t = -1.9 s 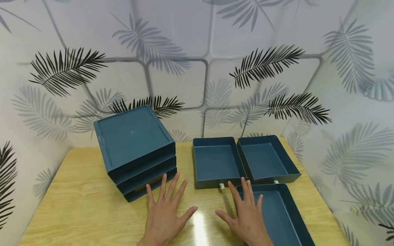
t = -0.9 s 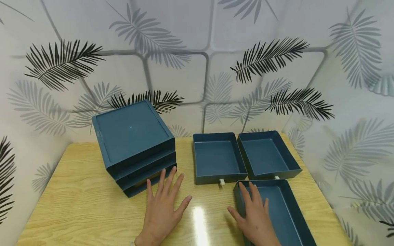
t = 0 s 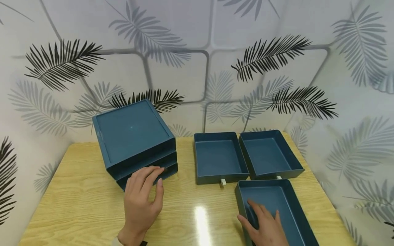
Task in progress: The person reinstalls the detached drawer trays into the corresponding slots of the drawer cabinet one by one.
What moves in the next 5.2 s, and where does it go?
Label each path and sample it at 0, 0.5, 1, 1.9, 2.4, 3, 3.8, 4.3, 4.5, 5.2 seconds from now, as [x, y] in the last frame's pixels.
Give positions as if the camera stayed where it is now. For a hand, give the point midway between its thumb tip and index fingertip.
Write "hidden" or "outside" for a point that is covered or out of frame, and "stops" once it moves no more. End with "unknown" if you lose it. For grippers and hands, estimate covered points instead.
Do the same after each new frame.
blue drawer tray with white handle: [276, 213] [276, 213] [274, 213] [267, 213] [257, 214] [253, 217] [251, 219] [238, 220] stops
left hand: [166, 170] [138, 159] [135, 152] [130, 141] stops
right hand: [240, 201] [239, 208] [237, 209] [231, 212] [222, 216] [223, 217] [249, 212] [241, 212] [241, 212] [247, 232]

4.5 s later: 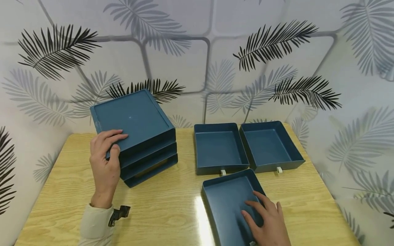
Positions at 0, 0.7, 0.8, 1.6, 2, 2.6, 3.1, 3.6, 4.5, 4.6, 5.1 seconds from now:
blue drawer tray with white handle: [238, 208] [238, 208] [238, 208] [233, 206] [230, 204] [228, 196] [228, 195] [228, 194] [215, 200] [212, 200] [205, 201]
right hand: [240, 201] [246, 219] [246, 220] [237, 232] [232, 231] [229, 223] [230, 221] [230, 221] [219, 226] [217, 227] [212, 228]

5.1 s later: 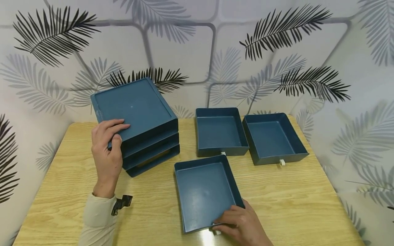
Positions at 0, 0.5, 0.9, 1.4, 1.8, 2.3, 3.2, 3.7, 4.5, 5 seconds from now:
blue drawer tray with white handle: [207, 193] [202, 192] [197, 191] [191, 190] [187, 188] [182, 188] [177, 187] [175, 187] [169, 189] [165, 187]
right hand: [214, 219] [209, 220] [205, 218] [199, 216] [195, 214] [192, 214] [189, 211] [187, 212] [182, 211] [179, 210]

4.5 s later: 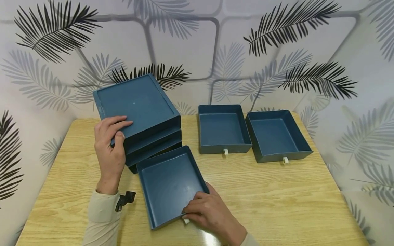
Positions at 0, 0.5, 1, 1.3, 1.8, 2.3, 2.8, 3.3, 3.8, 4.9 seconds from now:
blue drawer tray with white handle: [172, 187] [168, 185] [164, 181] [163, 179] [162, 178] [162, 175] [161, 173] [160, 171] [160, 170] [159, 165]
right hand: [185, 208] [182, 207] [180, 203] [179, 199] [178, 190] [182, 176] [185, 169] [185, 165] [185, 163] [183, 154]

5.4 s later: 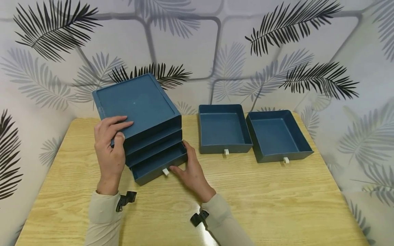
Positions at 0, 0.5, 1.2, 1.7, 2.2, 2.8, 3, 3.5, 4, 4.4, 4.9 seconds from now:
right hand: [180, 150] [179, 147] [179, 146] [178, 145] [178, 145] [178, 146] [180, 148] [181, 151] [182, 151] [194, 149] [211, 145]

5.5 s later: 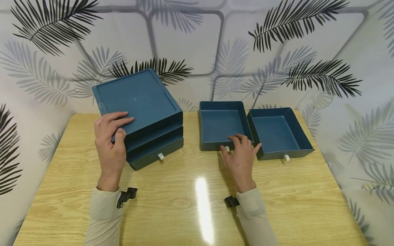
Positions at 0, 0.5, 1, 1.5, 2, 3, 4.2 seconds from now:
blue drawer tray with white handle: [225, 126] [224, 128] [222, 129] [222, 129] [221, 129] [219, 129] [214, 132]
right hand: [223, 141] [222, 145] [223, 148] [226, 149] [226, 150] [224, 151] [221, 154]

